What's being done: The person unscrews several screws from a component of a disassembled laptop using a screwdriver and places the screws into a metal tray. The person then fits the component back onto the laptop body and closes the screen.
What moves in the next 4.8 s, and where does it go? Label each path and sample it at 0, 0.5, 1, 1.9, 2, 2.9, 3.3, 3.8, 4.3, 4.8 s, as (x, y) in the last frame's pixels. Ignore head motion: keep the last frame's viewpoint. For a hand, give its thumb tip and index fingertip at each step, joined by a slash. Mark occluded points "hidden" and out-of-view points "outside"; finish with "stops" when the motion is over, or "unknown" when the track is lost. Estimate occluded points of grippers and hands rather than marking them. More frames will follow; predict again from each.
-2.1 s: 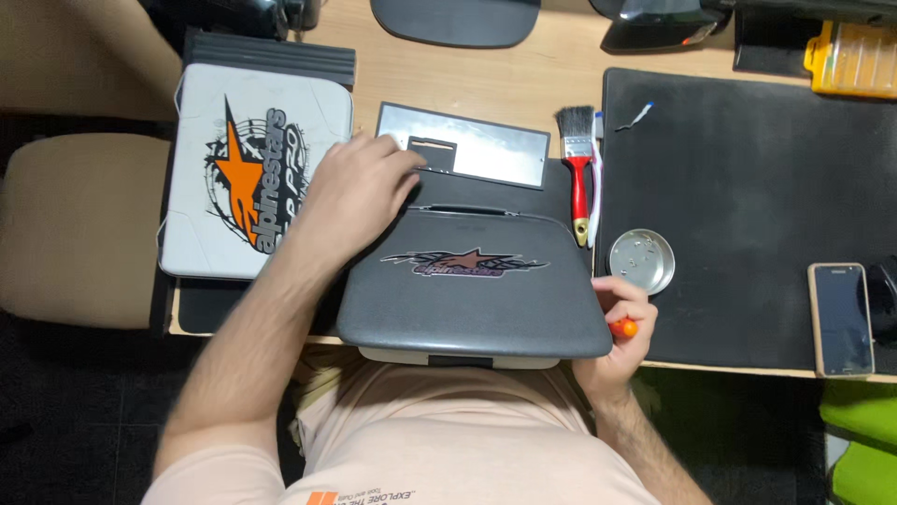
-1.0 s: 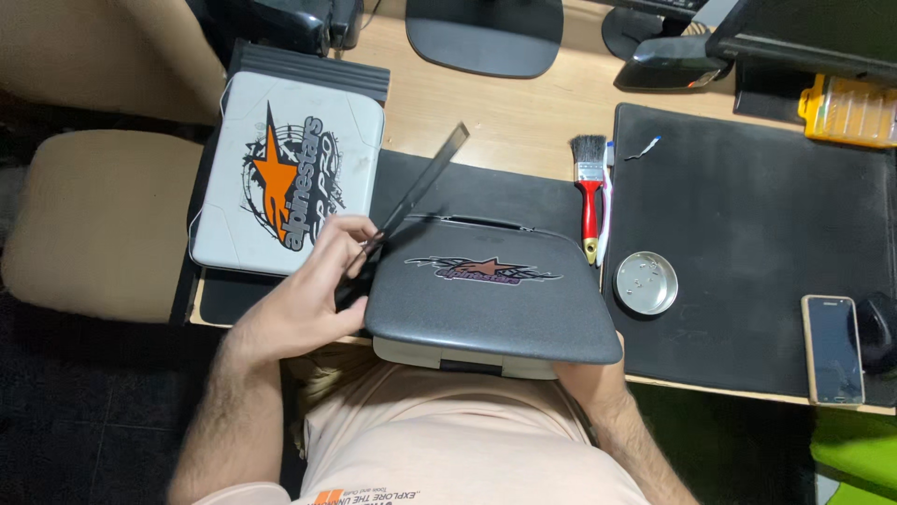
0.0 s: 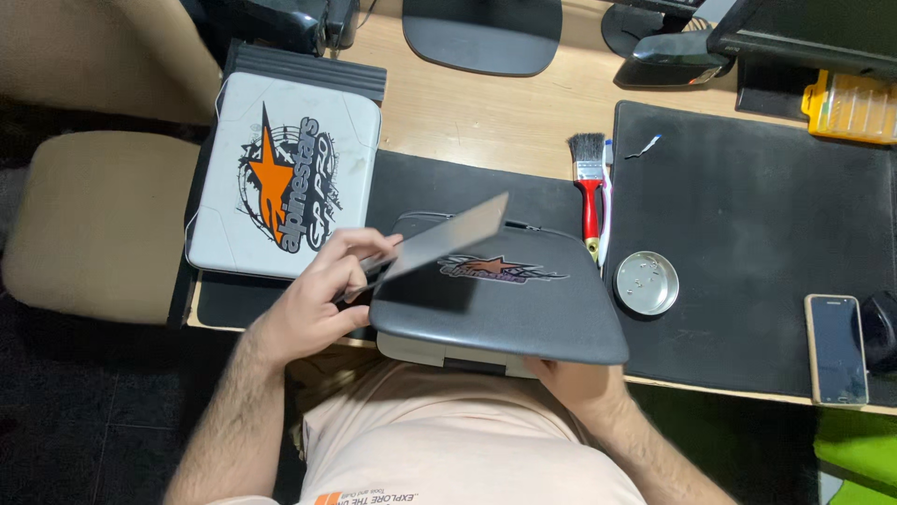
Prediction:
small laptop with dark grey stickered lid: (493, 292) (487, 285) (501, 222) (486, 222) stops
grey metal cover plate with cutout: (428, 245) (436, 161) (412, 113) (401, 193) (474, 272) (473, 300) (473, 299) stops
orange-handled screwdriver: (549, 365) (516, 354) (517, 354) (545, 351) (592, 341) (576, 334) (565, 336) (569, 330) (574, 337) (575, 341)
left hand: (386, 316)/(346, 304) (403, 213)/(377, 237) (412, 128)/(381, 169) (349, 264)/(339, 295) (405, 295)/(393, 310) (413, 332)/(418, 263) (422, 329)/(424, 261) (427, 320)/(425, 262) (473, 326)/(491, 289) (525, 311)/(538, 299)
right hand: (508, 340)/(524, 327) (493, 344)/(501, 332) (493, 346)/(502, 329) (502, 344)/(505, 318) (562, 340)/(555, 298) (553, 319)/(555, 307) (548, 325)/(553, 305) (552, 320)/(555, 305) (558, 323)/(558, 312) (562, 324)/(562, 314)

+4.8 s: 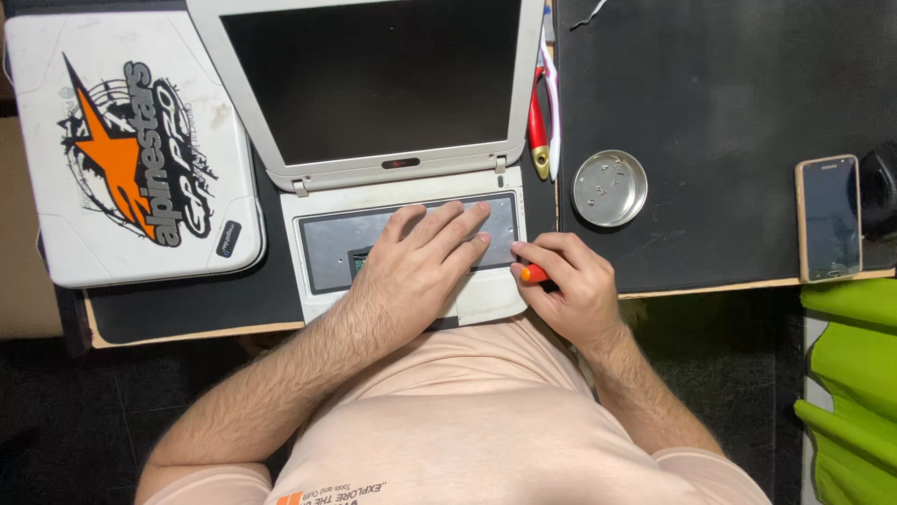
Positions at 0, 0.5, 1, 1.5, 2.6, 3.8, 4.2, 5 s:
orange-handled screwdriver: (534, 275) (531, 277) (531, 282) (523, 291) (657, 205) (678, 204) (688, 210) (602, 283)
round metal screw tray: (610, 189) (610, 189) (610, 189) (610, 189) (605, 194) (560, 228) stops
left hand: (470, 255)/(482, 239) (480, 250)/(472, 252) (495, 264)/(515, 221) (503, 257)/(512, 227) (499, 256)/(509, 237) (487, 251)/(508, 236) stops
right hand: (517, 258)/(515, 248) (511, 265)/(506, 247) (514, 271)/(511, 254) (509, 277)/(506, 263) (581, 220)/(646, 216) (644, 199)/(663, 205) (665, 202)/(670, 206) (588, 283)/(594, 274)

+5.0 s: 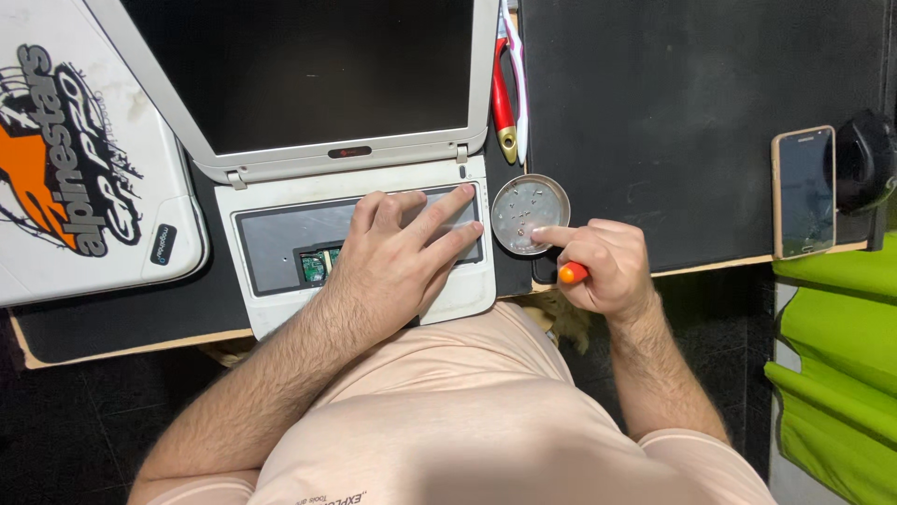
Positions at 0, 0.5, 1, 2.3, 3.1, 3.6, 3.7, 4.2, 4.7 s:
orange-handled screwdriver: (572, 274) (562, 269) (600, 264) (619, 251) (590, 201) (562, 212) (560, 212) (538, 224) (526, 230)
left hand: (454, 244)/(472, 228) (456, 245)/(472, 228) (455, 248)/(468, 232) (444, 244)/(464, 235) (440, 255)/(468, 227) (434, 257)/(466, 229) (435, 259)/(466, 229) (446, 244)/(455, 237) (448, 245)/(450, 238)
right hand: (557, 275)/(564, 263) (550, 272)/(557, 261) (573, 254)/(581, 248) (592, 239)/(595, 244) (558, 202)/(627, 173) (543, 215)/(590, 188) (541, 215)/(588, 190) (523, 227)/(584, 194) (513, 225)/(557, 210)

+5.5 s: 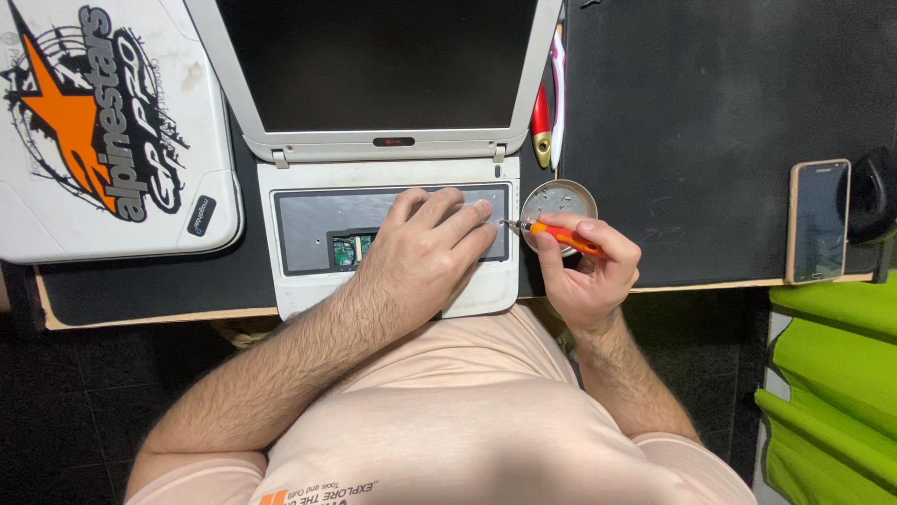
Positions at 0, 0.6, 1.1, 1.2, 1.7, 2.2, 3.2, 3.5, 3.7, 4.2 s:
left hand: (481, 240)/(487, 232) (495, 234)/(494, 222) (498, 234)/(501, 220) (498, 235)/(500, 219) (496, 238)/(501, 224) (492, 239)/(495, 223) (501, 224)/(496, 221) stops
right hand: (537, 228)/(580, 226) (522, 237)/(563, 244) (524, 237)/(562, 246) (524, 237)/(562, 246) (532, 235)/(571, 241) (533, 238)/(571, 240) (531, 242)/(571, 245) (532, 242)/(572, 246) (535, 242)/(580, 247) (540, 242)/(583, 246)

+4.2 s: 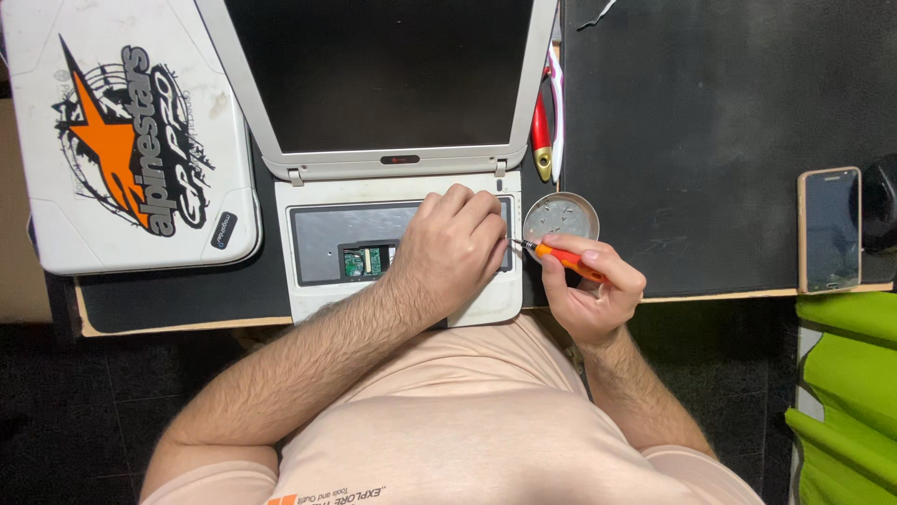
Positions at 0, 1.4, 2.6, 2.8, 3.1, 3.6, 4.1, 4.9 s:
orange-handled screwdriver: (556, 255) (546, 249) (525, 230) (519, 234) (514, 234) (504, 238) stops
right hand: (539, 251)/(581, 255) (531, 244)/(570, 244) (522, 238)/(522, 226) (524, 233)/(538, 234) (526, 233)/(540, 226) (525, 230)/(535, 231) (531, 247)/(531, 227) (541, 229)/(535, 228)

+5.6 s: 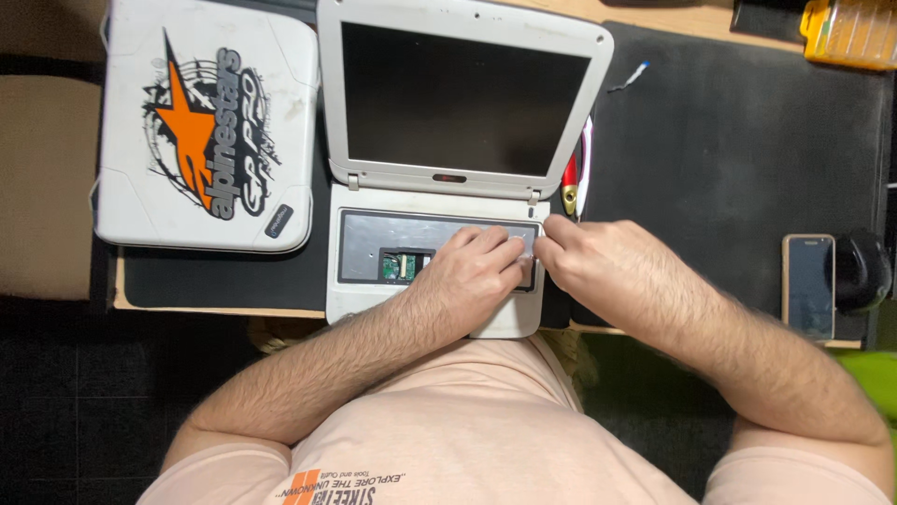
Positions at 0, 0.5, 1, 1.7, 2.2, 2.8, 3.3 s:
small laptop with dark grey stickered lid: (450, 171) (450, 171) (450, 171) (440, 256) (443, 259) (449, 262) (479, 240)
orange-handled screwdriver: hidden hidden (632, 196) (632, 217) (583, 337) (571, 345) (573, 326)
left hand: (519, 267)/(517, 267) (518, 269)/(512, 270) (403, 164)/(398, 161) (275, 135)/(333, 155) (358, 323)/(351, 261) (403, 324)/(379, 247) (438, 333)/(420, 241)
right hand: (565, 253)/(559, 254) (559, 250)/(557, 251) (618, 202)/(624, 196) (666, 183)/(621, 185) (534, 337)/(546, 309) (558, 318)/(525, 322) (533, 324)/(531, 298)

